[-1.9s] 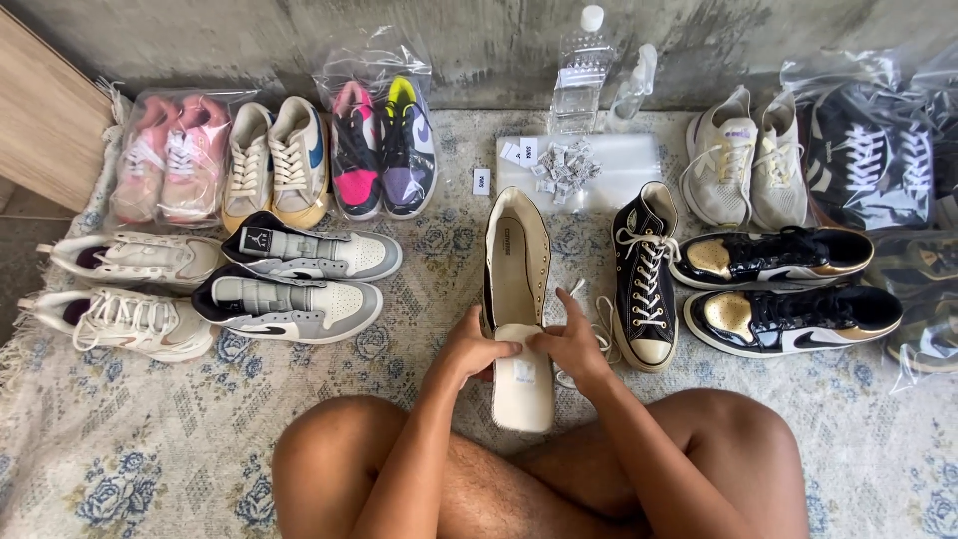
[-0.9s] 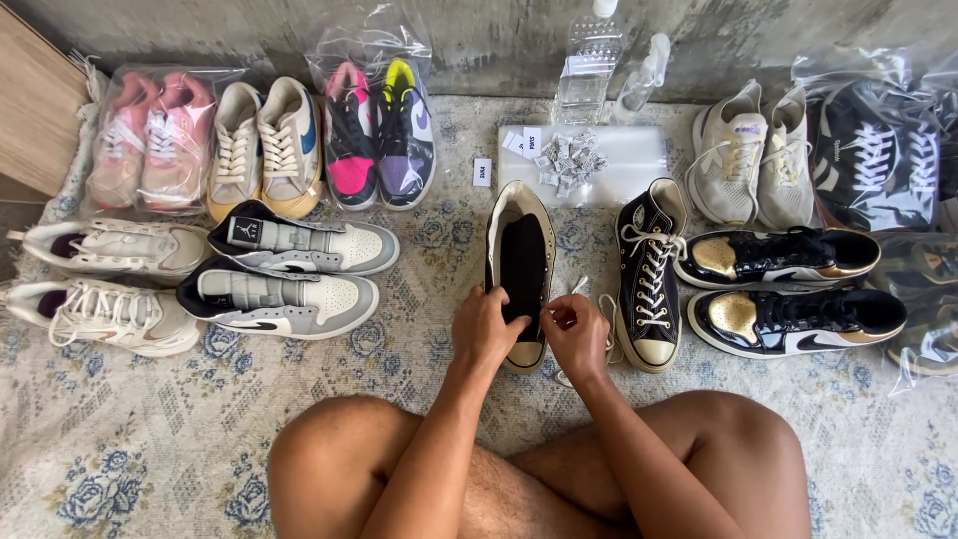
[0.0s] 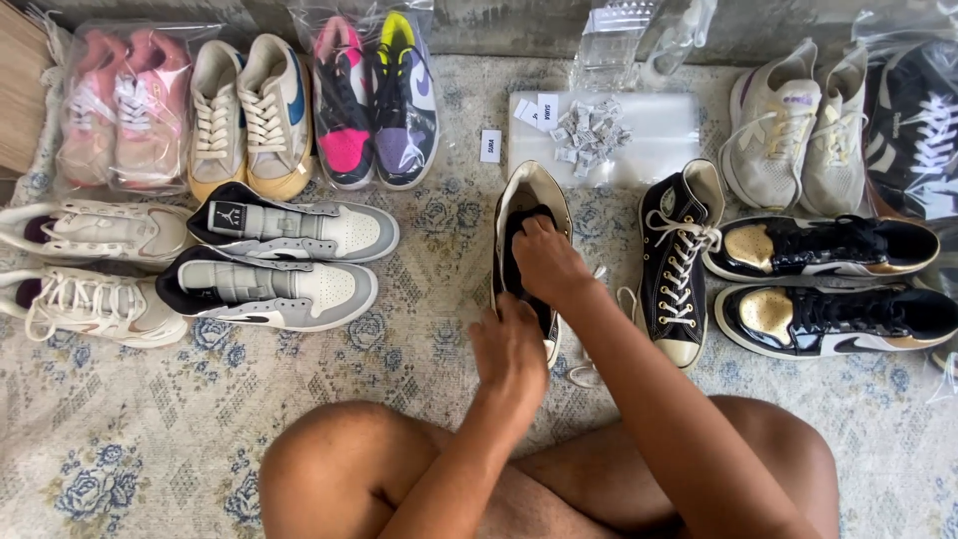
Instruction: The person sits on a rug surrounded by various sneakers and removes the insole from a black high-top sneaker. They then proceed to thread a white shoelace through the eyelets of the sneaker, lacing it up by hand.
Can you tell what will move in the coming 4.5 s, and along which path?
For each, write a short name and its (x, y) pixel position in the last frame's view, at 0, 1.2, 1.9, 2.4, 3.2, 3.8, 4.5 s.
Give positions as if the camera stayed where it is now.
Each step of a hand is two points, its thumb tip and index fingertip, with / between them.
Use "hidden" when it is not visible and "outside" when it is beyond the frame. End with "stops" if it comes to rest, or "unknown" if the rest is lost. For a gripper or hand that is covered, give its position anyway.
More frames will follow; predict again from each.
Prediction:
unlaced black high-top sneaker: (524, 266) (522, 275) (513, 270) (531, 276) (531, 267) (533, 278) (550, 286)
left hand: (538, 337)/(518, 307) (573, 344)/(544, 316) (578, 337)/(534, 288) (586, 402)/(541, 347) (534, 349)/(533, 305) (519, 233)/(521, 213) (541, 239)/(538, 235)
right hand: (530, 255)/(525, 249) (537, 238)/(544, 239) (523, 244)/(526, 239) (561, 356)/(552, 345) (552, 338)/(548, 328) (537, 333)/(542, 316) (534, 357)/(567, 293)

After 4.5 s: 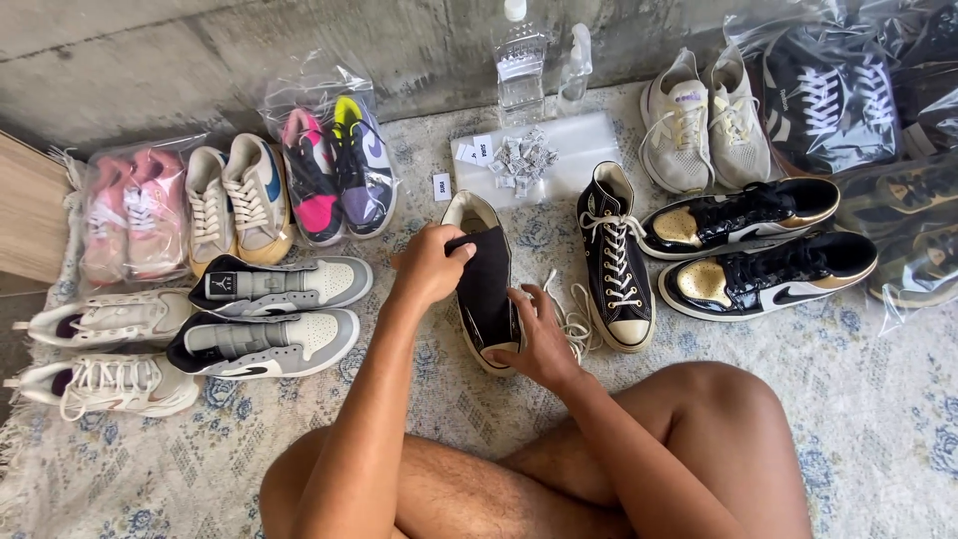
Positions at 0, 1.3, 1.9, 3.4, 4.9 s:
left hand: (469, 246)/(468, 245) (476, 325)/(460, 282) (454, 326)/(461, 321) (453, 268)/(431, 260) (449, 294)/(445, 295)
right hand: (486, 353)/(508, 292) (485, 315)/(491, 311) (503, 324)/(491, 321) (535, 315)/(534, 302) (522, 416)/(471, 339)

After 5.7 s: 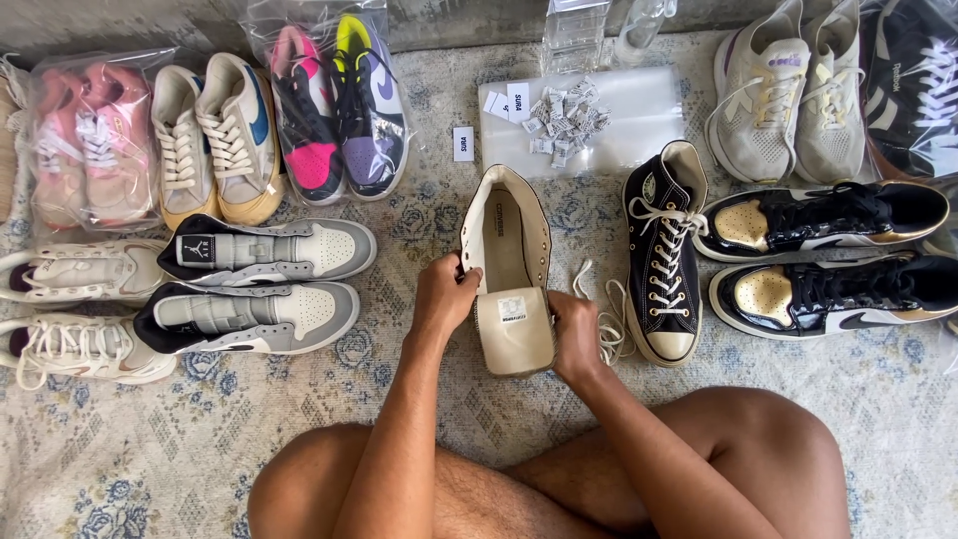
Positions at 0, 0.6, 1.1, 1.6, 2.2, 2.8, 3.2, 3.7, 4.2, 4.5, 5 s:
unlaced black high-top sneaker: (509, 273) (510, 269) (511, 266) (512, 271) (507, 271) (508, 273) (542, 260) (518, 278) (512, 288) (525, 288) (520, 272)
left hand: (477, 276)/(466, 268) (471, 274)/(460, 259) (471, 276)/(468, 273) (487, 254)/(472, 271) (494, 272)/(487, 255) (506, 264)/(472, 252) (528, 271)/(507, 241) (511, 276)/(513, 260) (468, 236)/(462, 203) (511, 261)/(492, 211) (555, 257)/(503, 195)
right hand: (524, 321)/(539, 323) (505, 325)/(492, 299) (507, 324)/(489, 299) (536, 294)/(529, 270) (498, 306)/(511, 262) (496, 315)/(540, 241) (534, 296)/(584, 235) (538, 351)/(538, 239) (541, 348)/(513, 251) (537, 325)/(540, 256) (505, 313)/(533, 230)

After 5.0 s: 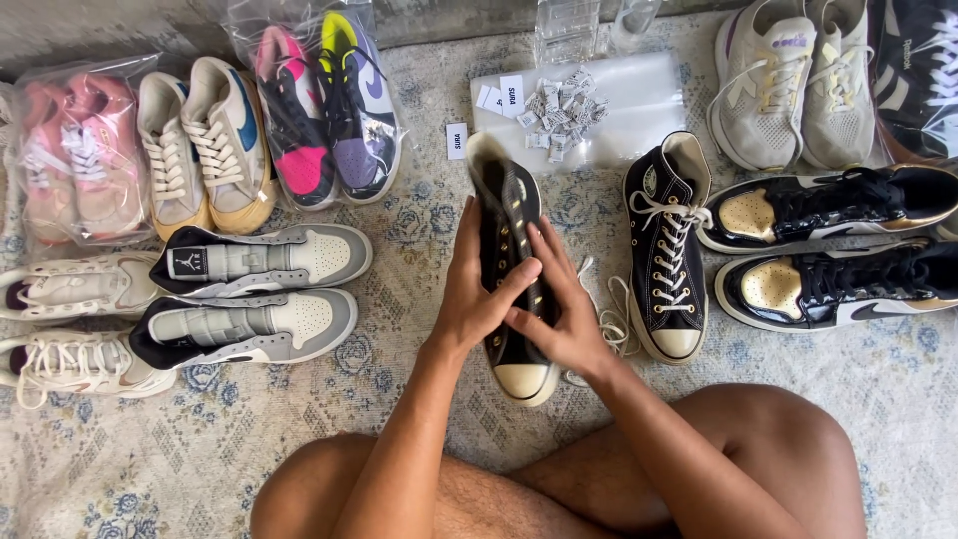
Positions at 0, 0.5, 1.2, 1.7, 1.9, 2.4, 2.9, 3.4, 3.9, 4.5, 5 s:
unlaced black high-top sneaker: (512, 273) (479, 265) (504, 289) (455, 260) (512, 292) (482, 277) (461, 260) (537, 212) (528, 220) (488, 259) (538, 219)
left hand: (547, 257)/(492, 192) (449, 219)/(449, 220) (500, 239)/(525, 244) (431, 201)/(443, 213) (520, 236)/(531, 247) (474, 229)/(466, 230) (432, 219)/(452, 224) (549, 282)/(542, 223) (502, 265)/(498, 198) (400, 216)/(398, 186) (544, 258)/(499, 195)
right hand: (499, 316)/(525, 227) (487, 381)/(461, 317) (490, 327)/(498, 250) (483, 365)/(456, 300) (515, 310)/(511, 239) (477, 346)/(492, 254) (472, 365)/(505, 249) (586, 300)/(564, 232) (600, 319)/(563, 275) (591, 329)/(566, 321) (608, 298)/(582, 281)

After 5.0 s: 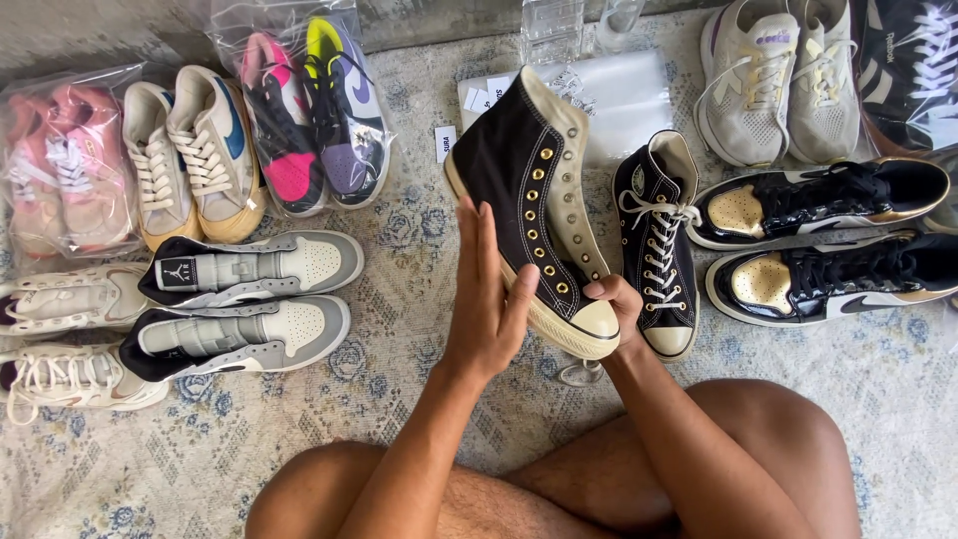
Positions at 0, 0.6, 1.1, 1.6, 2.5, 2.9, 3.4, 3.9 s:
unlaced black high-top sneaker: (528, 222) (490, 216) (478, 234) (451, 241) (514, 278) (479, 270) (475, 283) (476, 283)
left hand: (534, 260)/(488, 198) (535, 267)/(495, 218) (449, 234)/(476, 230) (430, 250)/(455, 207) (495, 260)/(509, 277) (452, 256)/(466, 276) (459, 251)/(458, 248) (487, 269)/(469, 238)
right hand: (601, 298)/(575, 282) (498, 357)/(514, 247) (503, 379)/(490, 281) (460, 419)/(423, 360) (527, 280)/(557, 222) (490, 346)/(522, 252) (485, 309)/(507, 269) (489, 324)/(513, 276)

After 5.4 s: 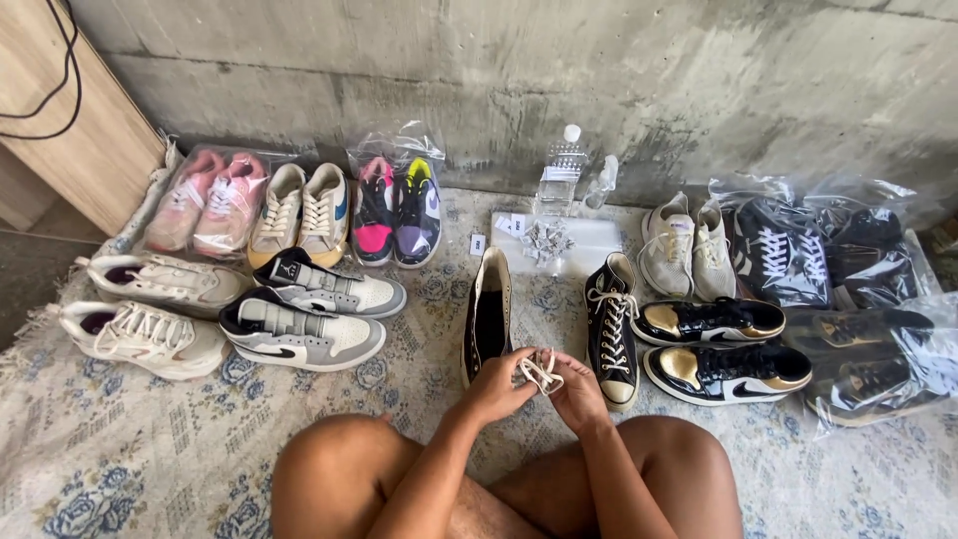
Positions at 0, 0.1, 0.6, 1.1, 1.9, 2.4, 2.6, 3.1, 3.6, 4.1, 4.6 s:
loose white shoelace: (540, 373) (537, 364) (512, 366) (508, 364) (506, 362) (500, 346) (476, 331) (467, 323) (458, 350) (504, 327) (493, 326)
left hand: (532, 381)/(534, 348) (528, 368)/(530, 353) (496, 335)/(501, 333) (484, 343)/(482, 330) (500, 350)/(499, 346) (474, 315)/(476, 310) (442, 301)/(445, 293) (422, 298)/(417, 288) (531, 351)/(536, 350) (467, 309)/(476, 302) (454, 322)/(465, 303)
right hand: (554, 358)/(549, 349) (554, 352)/(548, 346) (570, 341)/(546, 329) (514, 377)/(524, 363) (519, 367)/(516, 357) (544, 356)/(541, 360) (564, 347)/(559, 355) (574, 351)/(578, 352) (533, 353)/(531, 367) (553, 347)/(552, 360) (571, 335)/(565, 348)

